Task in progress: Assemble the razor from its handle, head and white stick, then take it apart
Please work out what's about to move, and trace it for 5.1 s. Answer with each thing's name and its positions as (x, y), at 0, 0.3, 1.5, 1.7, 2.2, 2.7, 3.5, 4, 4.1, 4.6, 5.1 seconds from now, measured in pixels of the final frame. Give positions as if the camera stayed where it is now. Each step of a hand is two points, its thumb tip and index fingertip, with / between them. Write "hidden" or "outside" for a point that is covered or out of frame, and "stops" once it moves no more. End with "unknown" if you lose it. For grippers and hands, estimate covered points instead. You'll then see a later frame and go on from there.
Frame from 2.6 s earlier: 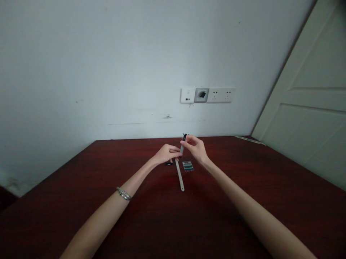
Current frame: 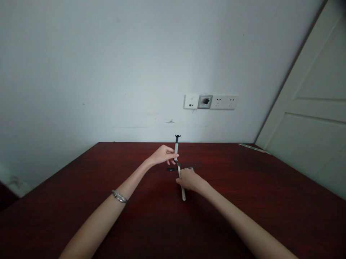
white toothbrush-like stick: (181, 182) (185, 179) (203, 136) (199, 140) (199, 143) (200, 142) (193, 144) (193, 145) (195, 144) (196, 143) (199, 140)
left hand: (180, 157)/(177, 159) (178, 155)/(177, 158) (180, 153)/(181, 153) (179, 152)/(181, 152) (178, 152)/(180, 152) (178, 153)/(179, 154) stops
right hand: (179, 179)/(181, 180) (183, 177)/(184, 181) (205, 139)/(200, 137) (203, 143)/(193, 137) (207, 147)/(195, 145) (206, 146)/(194, 144) (201, 147)/(189, 143) (201, 148)/(189, 145) (201, 148)/(190, 145) (204, 147)/(191, 144) (204, 144)/(193, 141)

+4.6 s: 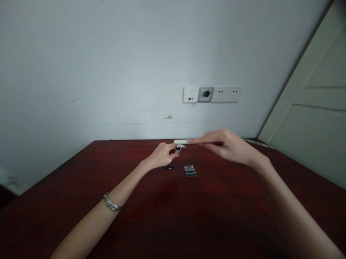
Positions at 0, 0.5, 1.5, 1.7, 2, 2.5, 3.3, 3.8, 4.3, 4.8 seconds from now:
white toothbrush-like stick: (195, 142) (198, 138) (203, 141) (194, 141) (200, 140) (200, 139) (194, 140) (201, 138) (205, 138) (204, 141)
right hand: (204, 146)/(190, 142) (204, 142)/(192, 138) (208, 143)/(196, 141) (201, 144)/(188, 141) (205, 142)/(194, 140) (203, 141)/(194, 139) (200, 143)/(189, 141) (204, 142)/(194, 139) (208, 141)/(198, 138) (207, 142)/(198, 140)

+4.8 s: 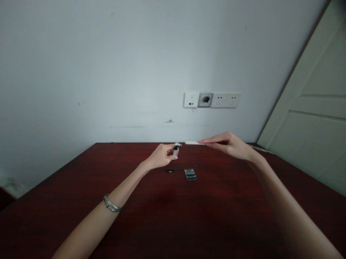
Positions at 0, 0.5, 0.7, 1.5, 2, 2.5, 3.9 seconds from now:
white toothbrush-like stick: (205, 144) (196, 147) (206, 145) (197, 146) (201, 144) (204, 147) (200, 148)
right hand: (208, 145)/(199, 143) (201, 150)/(191, 147) (209, 147)/(200, 145) (203, 150)/(193, 147) (203, 148)/(194, 144) (207, 149)/(198, 147) (204, 150)/(194, 148)

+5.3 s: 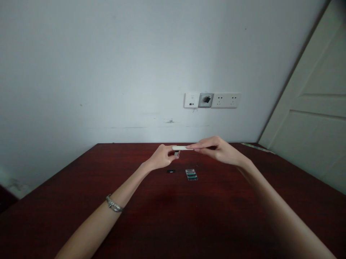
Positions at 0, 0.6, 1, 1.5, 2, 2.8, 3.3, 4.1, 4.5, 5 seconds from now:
white toothbrush-like stick: (192, 149) (194, 149) (192, 149) (198, 147) (199, 146) (191, 150) (190, 151) (201, 134) (199, 136) (197, 139)
left hand: (178, 157)/(179, 157) (177, 156)/(178, 157) (177, 157)/(178, 157) (176, 157)/(178, 157) (175, 156)/(176, 156) (176, 157)/(178, 157) (177, 156)/(178, 156) (178, 157)/(177, 150) (179, 148)/(176, 150) (180, 150)/(177, 150)
right hand: (197, 152)/(188, 149) (198, 152)/(189, 150) (198, 152)/(188, 149) (202, 151)/(193, 148) (203, 149)/(194, 146) (197, 152)/(187, 150) (198, 153)/(186, 151) (204, 137)/(195, 133) (202, 140)/(193, 135) (201, 142)/(192, 138)

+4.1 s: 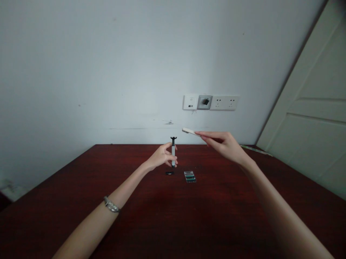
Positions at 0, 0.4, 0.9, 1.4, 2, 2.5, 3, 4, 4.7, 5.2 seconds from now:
white toothbrush-like stick: (201, 135) (199, 137) (197, 140) (196, 141) (199, 139) (197, 140) (196, 140) (196, 141) stops
left hand: (178, 158)/(177, 151) (179, 149)/(176, 151) (180, 151)/(177, 151) (179, 150)/(175, 149) (180, 153)/(176, 152) (180, 153)/(176, 152) (180, 153)/(176, 151) (179, 153)/(177, 152) stops
right hand: (204, 138)/(195, 134) (202, 141)/(193, 136) (201, 144)/(192, 139) (201, 144)/(191, 139) (204, 143)/(194, 138) (202, 143)/(192, 139) (201, 143)/(192, 139) (201, 144)/(192, 140) stops

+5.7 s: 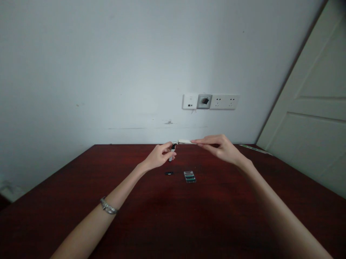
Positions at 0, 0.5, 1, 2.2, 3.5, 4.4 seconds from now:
white toothbrush-like stick: (196, 142) (196, 142) (196, 142) (196, 144) (187, 166) (187, 163)
right hand: (200, 145)/(191, 142) (199, 145)/(190, 141) (200, 146)/(191, 142) (201, 147)/(191, 144) (184, 159)/(183, 163) (184, 158)/(184, 163)

